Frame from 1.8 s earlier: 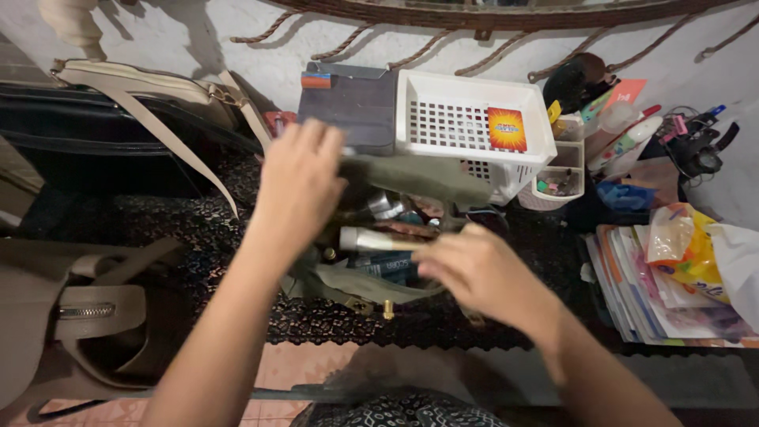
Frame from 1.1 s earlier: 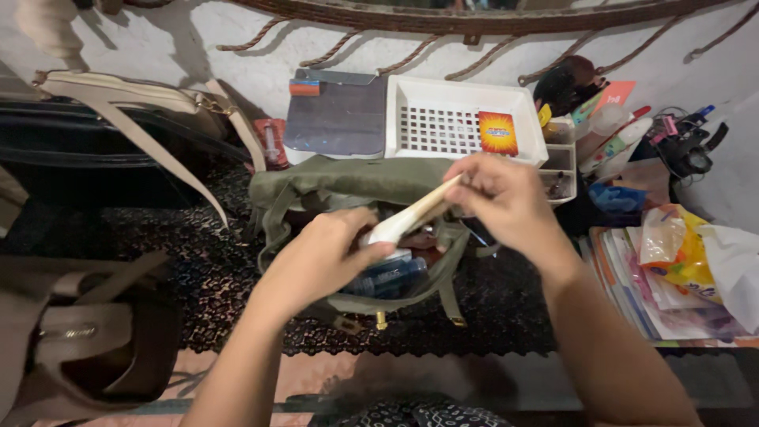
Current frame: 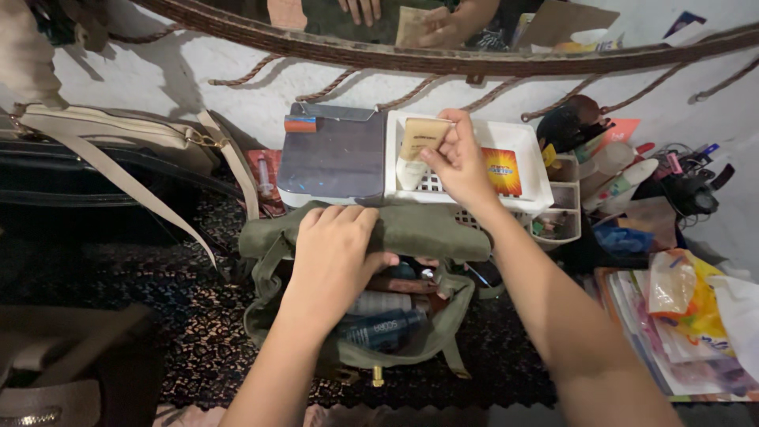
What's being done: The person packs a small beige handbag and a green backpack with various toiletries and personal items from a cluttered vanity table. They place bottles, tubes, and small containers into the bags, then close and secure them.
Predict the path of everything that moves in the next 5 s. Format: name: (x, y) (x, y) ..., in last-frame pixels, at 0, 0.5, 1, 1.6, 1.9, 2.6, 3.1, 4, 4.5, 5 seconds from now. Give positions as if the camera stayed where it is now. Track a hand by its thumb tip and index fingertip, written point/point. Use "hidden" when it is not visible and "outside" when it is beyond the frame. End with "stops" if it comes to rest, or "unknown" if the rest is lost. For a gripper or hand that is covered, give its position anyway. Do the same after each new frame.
beige tube with white cap: (419, 149) (415, 156) (415, 156) (428, 132) (418, 108) (423, 99) stops
clear perfume bottle with silver cap: (370, 265) (370, 265) (370, 265) (370, 265) (370, 265) (353, 273) (371, 275) (430, 153) (417, 134) (422, 131)
left hand: (393, 262)/(371, 226) (348, 259)/(342, 221) (352, 254)/(336, 222) (389, 176)/(384, 158) (384, 182)/(377, 164) (357, 228)/(347, 202) (353, 248)/(346, 222) (389, 249)/(369, 225) (387, 246)/(367, 224) (377, 252)/(366, 224)
right hand: (424, 152)/(438, 119) (449, 163)/(477, 111) (372, 291)/(370, 255) (431, 136)/(433, 129) (423, 111)/(426, 107) (377, 297)/(368, 274) (404, 287)/(398, 260) (429, 140)/(427, 122) (425, 125)/(415, 103) (409, 222)/(404, 214)

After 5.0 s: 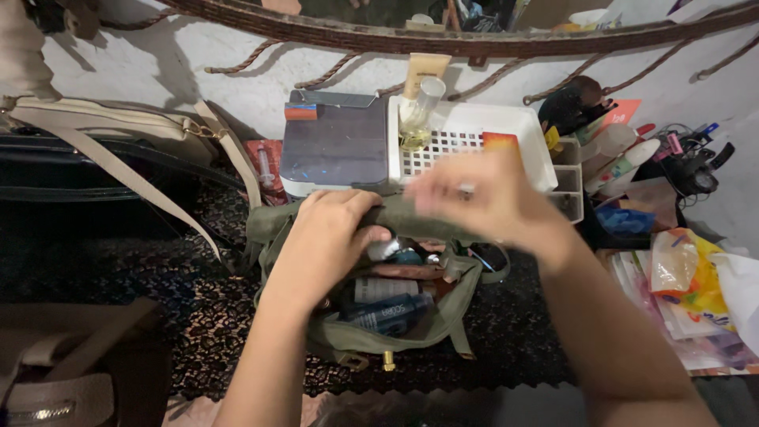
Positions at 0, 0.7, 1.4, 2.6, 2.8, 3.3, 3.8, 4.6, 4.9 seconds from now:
white and yellow pump bottle: (382, 249) (381, 256) (551, 149) (476, 84) (474, 82) (480, 86) stops
teal roll-on deodorant: (407, 256) (407, 256) (407, 256) (407, 256) (407, 256) (407, 256) (405, 262) (401, 273) (499, 200)
left hand: (388, 233)/(375, 206) (388, 220)/(379, 198) (444, 213)/(420, 183) (447, 205)/(413, 186) (444, 204)/(411, 187) (416, 237)/(402, 191) (363, 238)/(364, 201) (370, 239)/(368, 203) (417, 235)/(404, 197)
right hand: (420, 202)/(414, 194) (384, 276)/(395, 239) (568, 80)/(578, 62) (449, 128)/(468, 92) (446, 128)/(465, 94) (459, 170)/(457, 159) (394, 273)/(384, 249) (423, 282)/(404, 260) (542, 172)/(529, 134)

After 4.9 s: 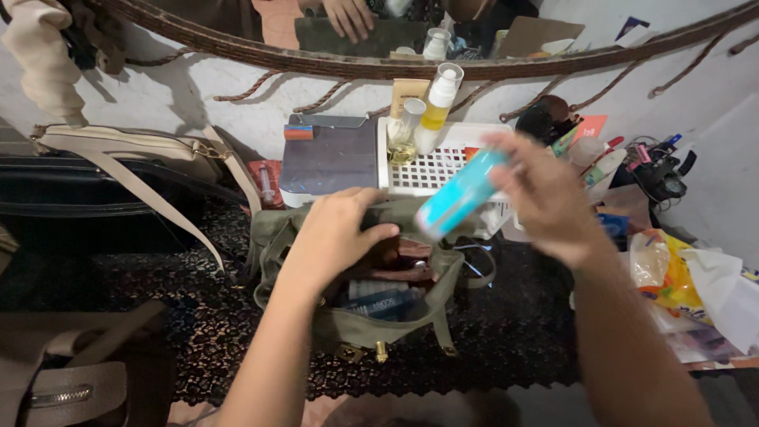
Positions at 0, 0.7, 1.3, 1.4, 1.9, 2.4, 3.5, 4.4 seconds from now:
teal roll-on deodorant: (460, 196) (413, 158) (402, 156) (403, 157) (403, 157) (403, 157) (403, 157) (410, 159)
blue translucent spray bottle: (384, 304) (384, 304) (384, 304) (384, 304) (366, 306) (474, 157) (436, 155) (439, 138)
left hand: (394, 231)/(381, 199) (407, 231)/(388, 199) (380, 235)/(371, 201) (350, 246)/(347, 207) (337, 278)/(329, 226) (410, 234)/(389, 185) (379, 239)/(369, 195) (408, 199)/(406, 180)
right hand: (493, 169)/(482, 139) (397, 150)/(418, 131) (408, 173)/(421, 138) (413, 172)/(416, 152) (404, 311)/(376, 283) (484, 173)/(486, 138) (449, 185)/(443, 145) (436, 149)/(440, 104)

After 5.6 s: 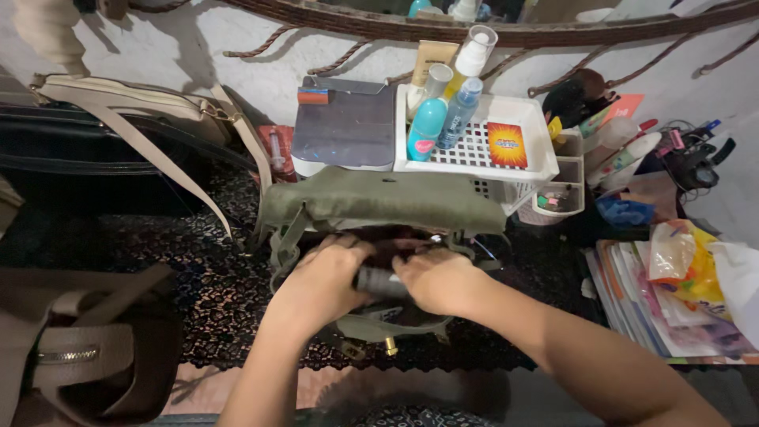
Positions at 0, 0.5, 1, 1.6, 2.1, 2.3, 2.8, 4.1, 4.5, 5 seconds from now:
olive green backpack: (379, 251) (383, 254) (379, 250) (379, 244) (379, 250) (378, 255) (379, 254) (374, 253) (361, 253) (375, 257)
white-labelled bottle with bronze cap: (382, 282) (464, 222) (515, 108) (489, 93) stops
white tube with orange cap: hidden hidden (423, 277) (423, 277) (432, 262) (437, 255) (449, 234) (506, 127) (540, 143) (553, 152)
left hand: (368, 300)/(373, 252) (438, 254)/(435, 215) (469, 199)/(449, 176) (446, 206)/(431, 175) (354, 281)/(371, 226) (357, 281)/(373, 227) (367, 239)/(379, 219) (431, 234)/(427, 221) (447, 237)/(442, 224) (361, 269)/(375, 231)
right hand: (412, 280)/(397, 259) (454, 245)/(454, 196) (501, 105)/(521, 78) (482, 122)/(508, 72) (413, 284)/(398, 276) (408, 280)/(405, 272) (470, 226)/(466, 207) (521, 119)/(530, 104) (558, 136)/(567, 121) (447, 261)/(431, 256)

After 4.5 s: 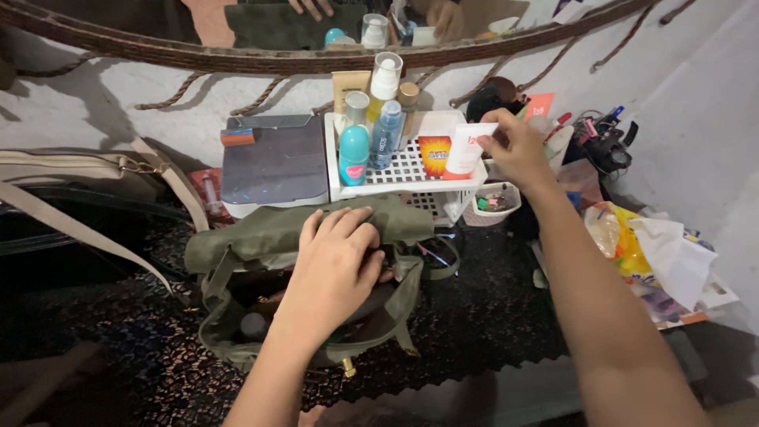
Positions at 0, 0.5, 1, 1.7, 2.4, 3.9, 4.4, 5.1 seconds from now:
olive green backpack: (308, 282) (326, 284) (326, 283) (328, 280) (297, 271) (320, 275) (323, 277) (329, 277)
white handheld fan: (327, 312) (327, 312) (333, 304) (343, 291) (526, 278) (512, 282) stops
white and teal tube: hidden hidden hidden hidden hidden (453, 154) (424, 127) (400, 133)
left hand: (379, 255)/(371, 244) (300, 300)/(308, 261) (292, 305)/(313, 262) (287, 286)/(308, 245) (459, 349)/(479, 328) (381, 306)/(365, 292) (391, 272)/(380, 260) (275, 276)/(286, 254)
right hand: (480, 142)/(486, 128) (384, 278)/(367, 276) (324, 309)/(310, 299) (381, 316)/(352, 264) (515, 259)/(530, 235) (495, 114)/(494, 116) (441, 99)/(444, 97) (386, 188)/(385, 176)

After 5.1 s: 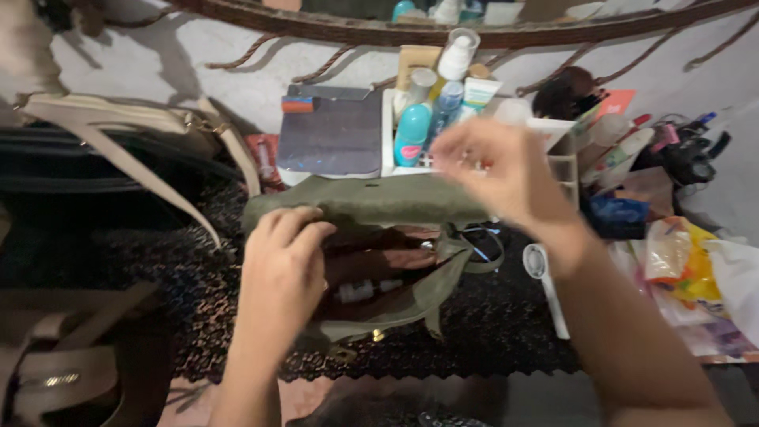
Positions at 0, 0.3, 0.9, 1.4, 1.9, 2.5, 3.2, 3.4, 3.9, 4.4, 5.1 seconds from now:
frosted spray bottle with white label: hidden hidden (435, 187) (509, 100) (502, 91) (512, 71) stops
slim glass vial with gold cap: hidden hidden hidden hidden hidden hidden hidden (435, 199) (446, 127) (431, 133) (423, 100)
left hand: (317, 248)/(330, 227) (285, 258)/(306, 231) (353, 217)/(360, 198) (436, 216)/(434, 191) (434, 216)/(430, 191) (395, 230)/(395, 193) (331, 231)/(342, 201) (344, 226)/(348, 194) (413, 135)/(411, 94) (408, 133)/(405, 100) (404, 147)/(414, 102)
right hand: (438, 171)/(438, 158) (321, 300)/(308, 280) (470, 147)/(471, 121) (518, 78)/(524, 55) (509, 71)/(517, 47) (495, 94)/(499, 69) (357, 282)/(360, 275) (455, 180)/(452, 170) (458, 114)/(455, 95) (435, 123)/(433, 106) (432, 108)/(418, 88)

